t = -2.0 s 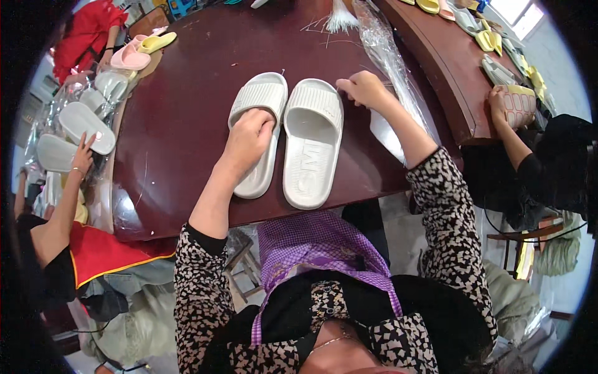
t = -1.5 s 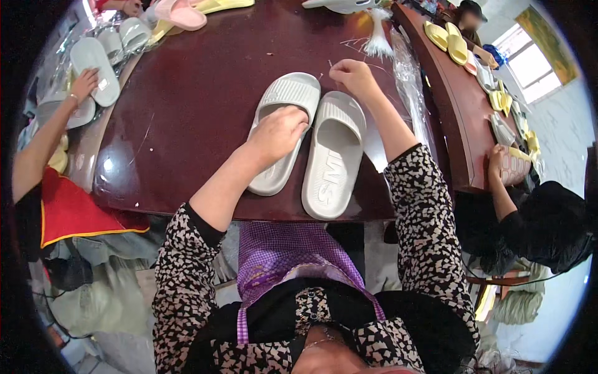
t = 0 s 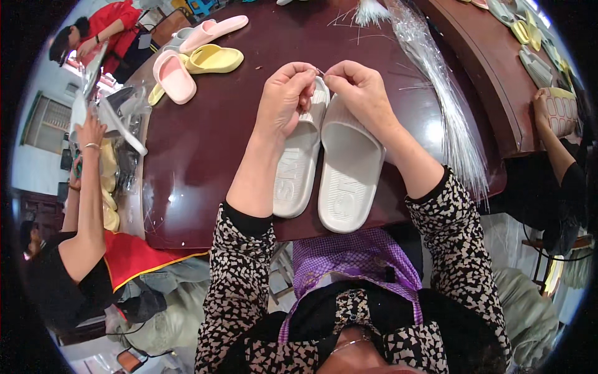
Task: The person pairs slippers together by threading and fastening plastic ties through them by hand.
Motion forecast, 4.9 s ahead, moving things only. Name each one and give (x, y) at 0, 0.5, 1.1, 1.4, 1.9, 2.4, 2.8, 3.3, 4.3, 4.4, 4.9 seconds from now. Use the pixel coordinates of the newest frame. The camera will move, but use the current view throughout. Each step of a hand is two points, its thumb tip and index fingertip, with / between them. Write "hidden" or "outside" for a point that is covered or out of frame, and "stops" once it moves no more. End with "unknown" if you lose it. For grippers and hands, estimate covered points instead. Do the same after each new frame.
white slipper, left foot: (299, 150) (304, 149) (301, 150) (285, 142) (316, 141) (431, 71) hidden hidden (513, 129) stops
white slipper, right foot: (351, 161) (355, 160) (353, 158) (339, 153) (373, 139) (471, 100) hidden hidden hidden hidden hidden
thin clear plastic tie: hidden hidden hidden hidden hidden hidden hidden hidden (438, 210) (434, 207) (374, 206)
left hand: (312, 71)/(314, 72) (319, 73)/(320, 74) (313, 71)/(315, 66) (246, 82)/(247, 74) (250, 104)/(252, 99) (216, 212)/(221, 155) (272, 222)/(264, 180) (338, 255)/(344, 226) (432, 209)/(438, 204) (428, 204)/(433, 199) (354, 194)/(361, 193)
right hand: (329, 79)/(327, 79) (332, 80)/(330, 81) (342, 70)/(340, 65) (326, 138)/(319, 124) (339, 119)/(344, 114) (466, 66)/(464, 62) (492, 95)/(491, 82) (458, 203)/(457, 194) (442, 222)/(445, 216) (441, 208)/(444, 195) (426, 142)/(424, 121)

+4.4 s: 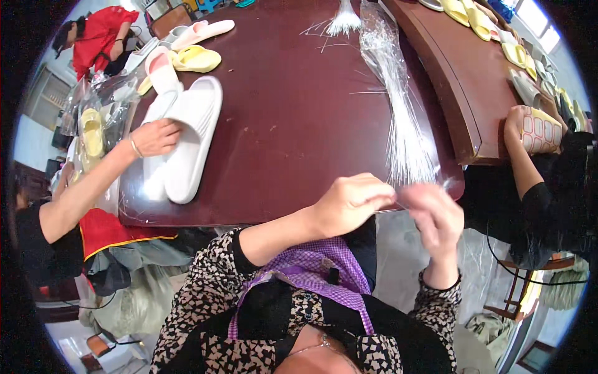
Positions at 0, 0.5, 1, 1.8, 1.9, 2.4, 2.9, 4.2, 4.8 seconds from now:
white slipper, left foot: (159, 140) (159, 140) (159, 140) (179, 135) (185, 134) (231, 128) (242, 124) (423, 71) (435, 59)
white slipper, right foot: (192, 138) (192, 138) (192, 138) (192, 138) (192, 138) (265, 112) (290, 108) (464, 80) (461, 69)
thin clear plastic tie: (394, 208) (295, 193) (261, 188) (282, 145) (272, 150) (304, 122) (272, 153) (248, 139) (243, 149)
left hand: (385, 202)/(394, 195) (267, 173)/(278, 172) (238, 193)/(247, 195) (184, 150)/(185, 147) (187, 141)/(187, 139) (255, 104)/(242, 108) (234, 100)/(240, 108) (202, 100)/(214, 106) (216, 101)/(226, 105)
right hand: (405, 210)/(409, 189) (398, 126)/(396, 99) (313, 167)/(285, 152) (291, 147)/(282, 141) (291, 147)/(282, 141) (310, 116)/(304, 111) (305, 103)/(299, 98) (418, 32)/(416, 20) (250, 147)/(229, 140)

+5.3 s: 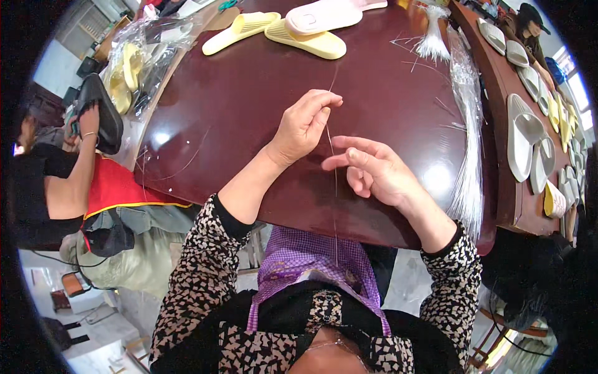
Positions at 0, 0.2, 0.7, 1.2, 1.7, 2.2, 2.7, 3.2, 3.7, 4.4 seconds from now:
black slipper, left foot: hidden hidden hidden hidden hidden hidden hidden hidden (145, 135) (224, 129)
thin clear plastic tie: (331, 145) (341, 125) (377, 112) (403, 129) (396, 125) (393, 127) (392, 136) (373, 148) (382, 139) (383, 142)
left hand: (327, 107)/(336, 98) (323, 104)/(329, 96) (305, 92)/(304, 89) (288, 82)/(288, 77) (287, 87)/(283, 77) (291, 89)/(287, 77) (294, 91)/(290, 78) (295, 91)/(290, 78) (305, 148)/(306, 133) (233, 152)/(224, 147)
right hand: (350, 149)/(337, 144) (359, 141)/(347, 144) (398, 120)/(387, 122) (410, 115)/(398, 117) (402, 116)/(389, 118) (396, 121)/(385, 118) (395, 125)/(383, 123) (382, 129)/(371, 122) (379, 130)/(374, 127) (386, 123)/(380, 121)

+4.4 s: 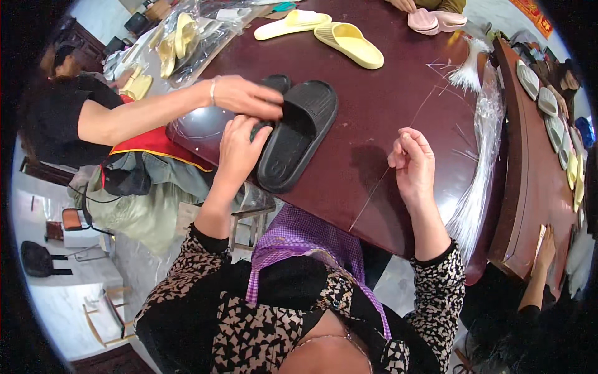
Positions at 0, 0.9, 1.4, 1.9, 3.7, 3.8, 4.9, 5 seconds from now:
black slipper, left foot: (263, 108) (376, 117) (376, 117) (376, 117) (334, 131) (334, 131) (329, 134) (323, 137)
black slipper, right foot: (298, 135) (298, 135) (298, 135) (298, 135) (298, 135) (298, 135) (365, 164) (359, 169)
thin clear plastic tie: (400, 150) (404, 125) (394, 151) (367, 187) (389, 69) (387, 71) (377, 58) (364, 68)
left hand: (266, 129)/(259, 123) (393, 157)/(398, 145) (382, 152)/(387, 145) (346, 188)/(352, 181) (357, 132)/(364, 121) (358, 132)/(365, 121) (350, 96)/(354, 87) (337, 74)/(340, 68)
right hand: (405, 133)/(400, 131) (448, 149)/(451, 140) (409, 167)/(410, 154) (375, 207)/(374, 190) (395, 79)/(393, 82) (394, 79)/(392, 82) (384, 65)/(383, 67) (379, 67)/(378, 68)

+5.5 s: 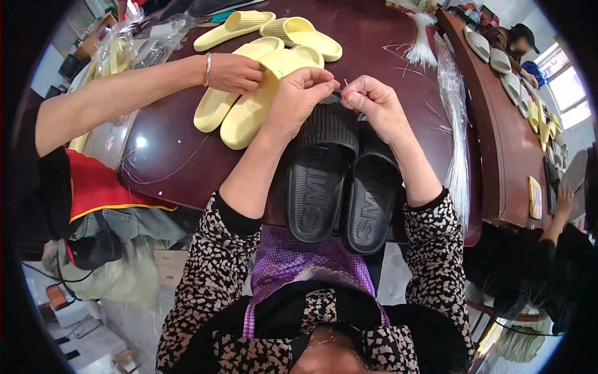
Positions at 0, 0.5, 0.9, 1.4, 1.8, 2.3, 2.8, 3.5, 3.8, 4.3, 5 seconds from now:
black slipper, left foot: (320, 170) (326, 173) (329, 174) (331, 172) (329, 173) (325, 174) (332, 156) (476, 132) (549, 200) stops
black slipper, right foot: (373, 187) (375, 187) (377, 186) (378, 186) (376, 187) (374, 188) (379, 164) (495, 156) (558, 212) stops
yellow slipper, left foot: (234, 84) (234, 84) (234, 84) (234, 84) (234, 84) (234, 84) (241, 81) (295, 103) (340, 105) (385, 122) (473, 113)
yellow slipper, right foot: (264, 96) (264, 96) (264, 96) (264, 96) (264, 96) (264, 96) (264, 96) (351, 102) (392, 113) (447, 147) (503, 142)
left hand: (333, 84)/(335, 79) (336, 85)/(337, 81) (338, 87)/(342, 87) (339, 87)/(344, 88) (340, 90)/(343, 91) (336, 92)/(340, 86) (264, 73)/(248, 60) (315, 81)/(318, 70) (354, 96)/(357, 79) (346, 98)/(349, 88) (332, 114)/(335, 105)
right hand: (347, 93)/(345, 96) (346, 98)/(343, 100) (351, 94)/(347, 99) (355, 96)/(353, 103) (354, 97)/(352, 102) (351, 96)/(349, 95) (364, 173)/(357, 155) (496, 131)/(497, 132) (482, 112)/(480, 105) (401, 116)/(398, 107) (505, 123)/(514, 107)

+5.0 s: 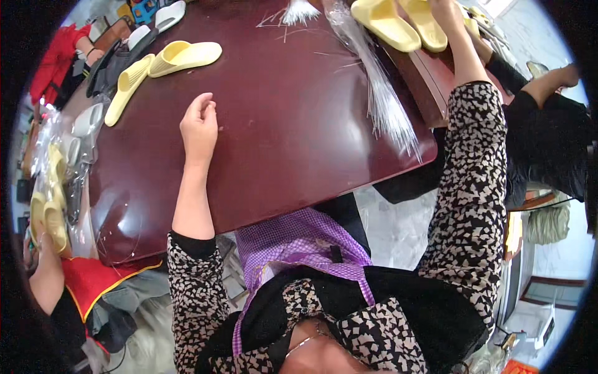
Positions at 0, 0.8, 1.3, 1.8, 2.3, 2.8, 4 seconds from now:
yellow slipper, left foot: (385, 23) (387, 28) (429, 30) (443, 11) stops
yellow slipper, right foot: (423, 21) (479, 27) stops
left hand: (209, 106)/(209, 96) (216, 115)/(215, 102) (213, 116)/(212, 104) (191, 98)/(192, 87) (99, 3)/outside unknown
right hand: (427, 14)/outside (394, 17)/(396, 14) (446, 19)/(443, 17) (425, 32)/(424, 27) (409, 104)/(412, 99) (429, 100)/(431, 101) (379, 59)/(378, 55)

